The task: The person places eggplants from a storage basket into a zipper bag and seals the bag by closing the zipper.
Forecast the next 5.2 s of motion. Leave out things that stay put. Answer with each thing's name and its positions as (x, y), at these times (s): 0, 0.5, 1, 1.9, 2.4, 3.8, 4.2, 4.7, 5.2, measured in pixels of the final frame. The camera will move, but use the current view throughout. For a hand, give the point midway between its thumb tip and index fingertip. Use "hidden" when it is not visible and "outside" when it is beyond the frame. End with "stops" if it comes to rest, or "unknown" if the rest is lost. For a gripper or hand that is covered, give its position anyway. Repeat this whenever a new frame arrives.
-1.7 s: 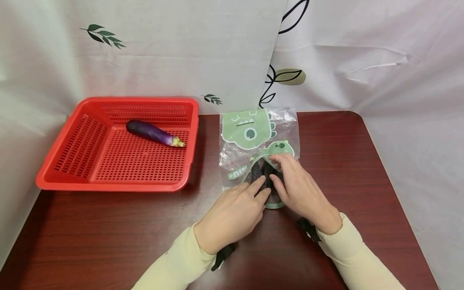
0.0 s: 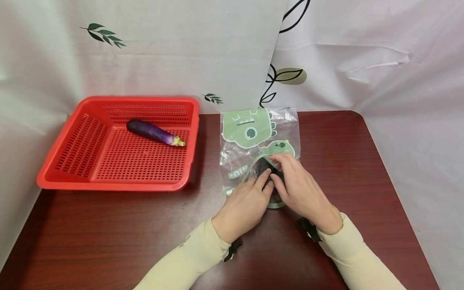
dark, almost black eggplant: (260, 168) (257, 167) (256, 168) (256, 169) (253, 175) stops
left hand: (266, 187) (263, 186) (262, 184) (265, 197) (268, 200) (261, 196) (246, 180) (230, 165) (217, 158)

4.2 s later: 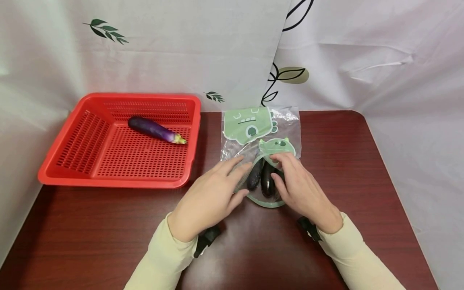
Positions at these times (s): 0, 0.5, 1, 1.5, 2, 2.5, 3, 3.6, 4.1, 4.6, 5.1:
purple eggplant with yellow-green stem: (155, 130) (155, 130) (155, 130) (155, 130) (155, 130) (155, 130) (161, 131) (163, 132) (165, 133) (168, 138) (164, 138)
left hand: (247, 178) (231, 163) (218, 156) (203, 150) (180, 147) (166, 140) (164, 135) (157, 131) (160, 136) (163, 141) (159, 143)

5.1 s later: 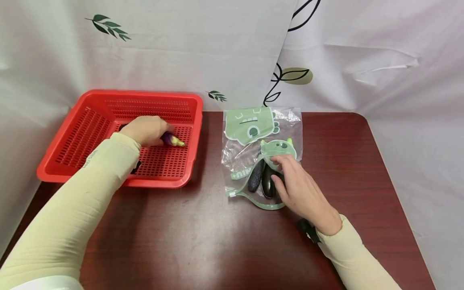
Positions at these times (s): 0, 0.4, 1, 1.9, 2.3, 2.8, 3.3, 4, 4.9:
purple eggplant with yellow-green stem: (165, 137) (164, 133) (157, 127) (146, 120) (149, 121) (161, 126) (178, 137) (198, 146) (224, 160)
left hand: (160, 142) (162, 138) (155, 131) (145, 125) (151, 123) (161, 127) (176, 137) (196, 150) (222, 165)

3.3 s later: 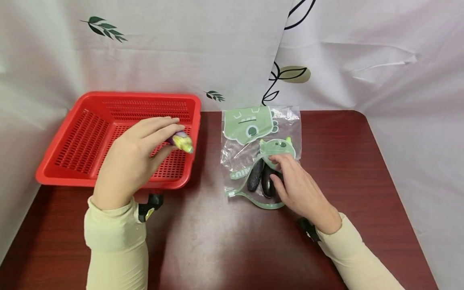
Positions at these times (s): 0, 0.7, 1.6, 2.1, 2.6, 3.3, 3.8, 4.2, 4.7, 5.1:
purple eggplant with yellow-green stem: (175, 138) (195, 147) (221, 161) (231, 170) (239, 181) (255, 194) (262, 193) (265, 190) (266, 189) (266, 185)
left hand: (173, 138) (194, 151) (219, 166) (229, 174) (237, 188) (255, 204) (262, 200) (266, 199) (267, 197) (267, 195)

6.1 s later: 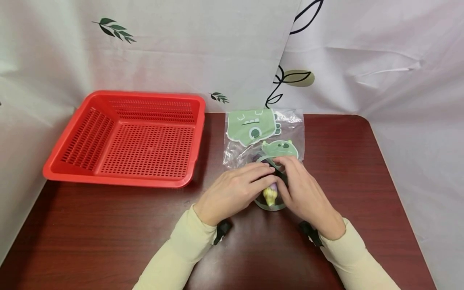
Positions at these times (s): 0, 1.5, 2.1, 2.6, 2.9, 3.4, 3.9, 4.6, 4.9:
purple eggplant with yellow-green stem: (266, 176) (261, 168) (255, 162) (252, 159) (250, 157) (247, 154) (246, 149) (243, 151) (241, 152)
left hand: (269, 182) (266, 175) (271, 178) (267, 177) (265, 176) (260, 175) (256, 172) (249, 179) (242, 182)
right hand: (272, 171) (273, 170) (273, 170) (273, 170) (273, 170) (273, 170) (277, 168) (284, 171) (285, 164)

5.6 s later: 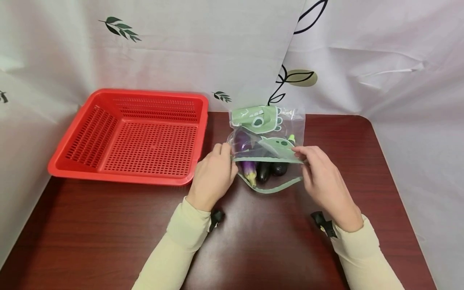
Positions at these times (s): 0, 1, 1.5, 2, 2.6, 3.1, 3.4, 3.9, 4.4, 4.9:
left hand: (226, 159) (238, 161) (234, 156) (228, 155) stops
right hand: (299, 156) (330, 136) (325, 138) (263, 154) (237, 154) (232, 157) (232, 158) (234, 158) stops

